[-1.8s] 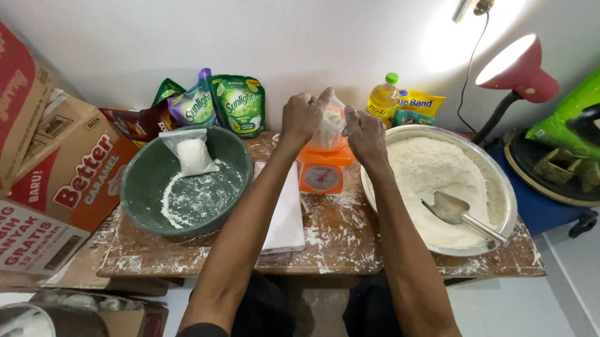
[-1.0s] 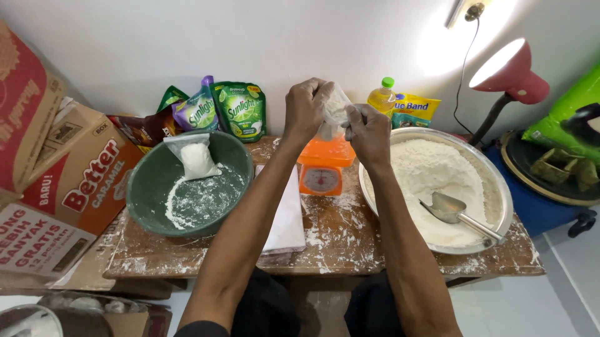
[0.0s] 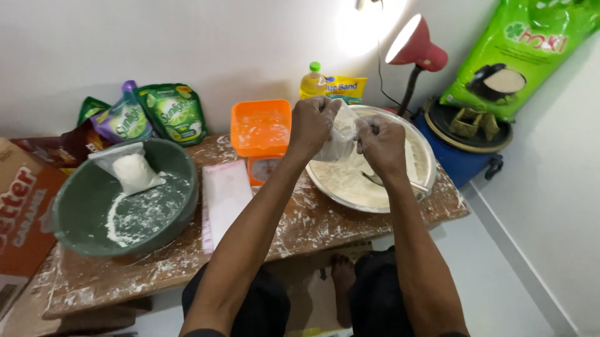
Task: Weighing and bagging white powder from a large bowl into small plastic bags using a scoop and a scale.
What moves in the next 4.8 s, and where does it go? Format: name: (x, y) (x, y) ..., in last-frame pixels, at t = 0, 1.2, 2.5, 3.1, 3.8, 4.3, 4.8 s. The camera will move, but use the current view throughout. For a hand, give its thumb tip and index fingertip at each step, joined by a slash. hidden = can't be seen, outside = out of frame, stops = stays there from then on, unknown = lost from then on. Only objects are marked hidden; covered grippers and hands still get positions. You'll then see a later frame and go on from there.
small clear plastic bag of white powder: (339, 136) (362, 151) (378, 160) (375, 161) (379, 153) (375, 155) (379, 152)
metal scoop: (386, 181) (388, 174) (403, 148) (419, 138) (393, 175) (385, 177) (385, 177)
left hand: (338, 100)/(338, 112) (358, 124)/(359, 135) (374, 137)/(376, 143) (372, 134)/(376, 139) (376, 125)/(380, 129) (376, 128)/(379, 130) (377, 123)/(379, 124)
right hand: (360, 120)/(353, 131) (398, 181)/(396, 180) (426, 145)/(427, 161) (456, 147)/(449, 158) (403, 179)/(404, 186) (384, 144)/(382, 148) (398, 142)/(398, 137)

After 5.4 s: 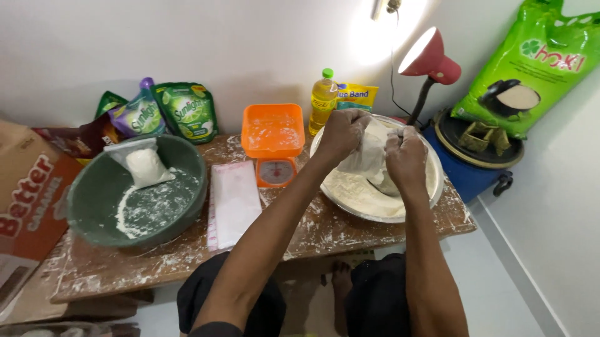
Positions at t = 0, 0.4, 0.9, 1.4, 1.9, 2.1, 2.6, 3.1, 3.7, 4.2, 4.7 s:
small clear plastic bag of white powder: (367, 150) (349, 135) (315, 115) (277, 110) (275, 117) stops
left hand: (371, 116)/(372, 117) (342, 100)/(346, 102) (295, 79)/(299, 83) (254, 75)/(261, 79) (254, 89)/(258, 92) (259, 94)/(261, 101) (255, 85)/(260, 105) (235, 84)/(248, 101) (211, 120)/(231, 131) (203, 167)/(226, 172) (208, 167)/(231, 173)
right hand: (393, 134)/(392, 138) (368, 120)/(366, 123) (331, 94)/(328, 96) (289, 89)/(288, 89) (286, 98)/(284, 100) (285, 104)/(284, 107) (282, 98)/(283, 120) (284, 97)/(284, 124) (307, 122)/(309, 132) (322, 155)/(324, 161) (325, 152)/(322, 160)

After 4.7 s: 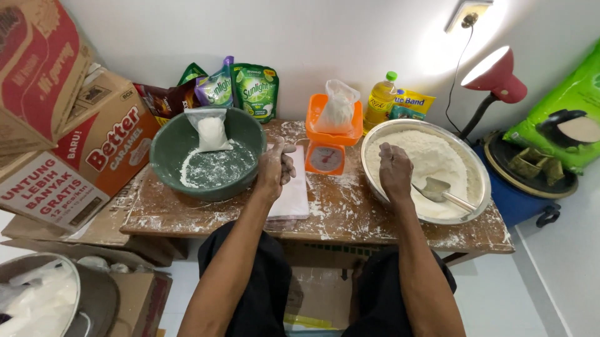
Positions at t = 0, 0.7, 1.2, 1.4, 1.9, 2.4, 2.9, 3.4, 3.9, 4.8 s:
small clear plastic bag of white powder: (337, 108) (337, 108) (337, 107) (336, 106) (339, 95) (345, 103) (341, 141) (331, 173) (328, 186) (330, 186)
left hand: (280, 137)/(295, 147) (311, 94)/(311, 105) (334, 82)/(335, 88) (333, 78)/(334, 82) (335, 63)/(337, 67) (336, 66)/(343, 64) (338, 110)/(339, 108) (331, 153)/(329, 152) (331, 165)/(327, 164) (332, 173)/(327, 172)
right hand: (387, 141)/(381, 149) (367, 107)/(367, 118) (350, 91)/(349, 103) (349, 93)/(349, 99) (354, 83)/(356, 87) (365, 83)/(368, 88) (364, 127)/(362, 120) (342, 156)/(344, 157) (332, 168)/(336, 169) (338, 170)/(339, 167)

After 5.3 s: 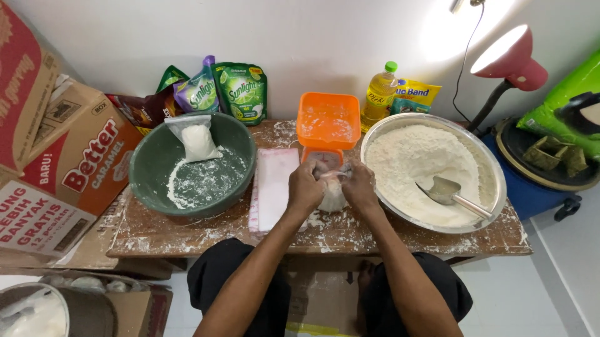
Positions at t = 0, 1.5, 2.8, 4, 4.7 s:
left hand: (325, 181)/(328, 171) (318, 176)/(316, 173) (322, 178)/(322, 163) (321, 166)/(323, 167) (314, 170)/(318, 161)

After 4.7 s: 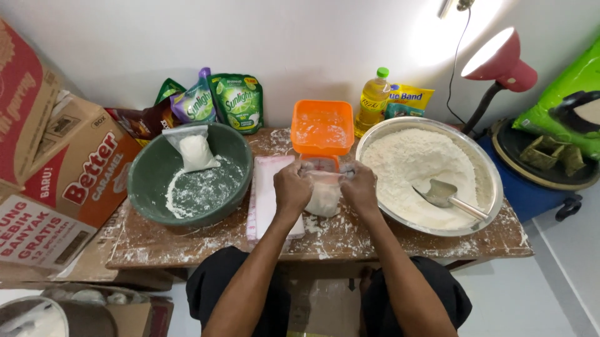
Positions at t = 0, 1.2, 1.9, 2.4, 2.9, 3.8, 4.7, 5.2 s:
left hand: (307, 176)/(312, 167) (315, 171)/(318, 176) (323, 161)/(331, 156) (320, 173)/(324, 168) (314, 171)/(314, 159) (334, 191)/(326, 191) (316, 176)/(320, 167) (314, 175)/(317, 166)
right hand: (337, 177)/(337, 172) (335, 169)/(341, 165) (337, 175)/(336, 176) (337, 174)/(339, 170) (345, 171)/(343, 162) (344, 167)/(346, 158) (338, 175)/(335, 171) (342, 161)/(346, 157)

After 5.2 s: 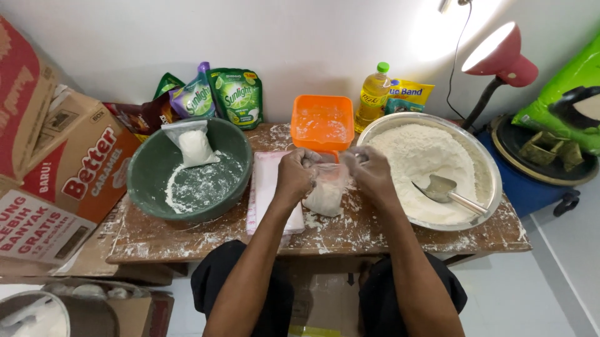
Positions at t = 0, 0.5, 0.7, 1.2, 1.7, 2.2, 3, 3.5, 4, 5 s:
left hand: (313, 170)/(317, 161) (317, 169)/(317, 160) (314, 171)/(316, 161) (314, 176)/(317, 160) (313, 184)/(313, 178) (328, 172)/(314, 162) (315, 201)/(312, 178) (327, 188)/(328, 176) (318, 177)/(323, 179) (326, 188)/(323, 184)
right hand: (342, 156)/(346, 152) (340, 173)/(338, 160) (344, 162)/(352, 146) (349, 167)/(349, 149) (349, 164)/(353, 142) (349, 163)/(354, 140) (354, 165)/(357, 143) (342, 169)/(349, 138) (321, 201)/(330, 171) (325, 196)/(325, 188)

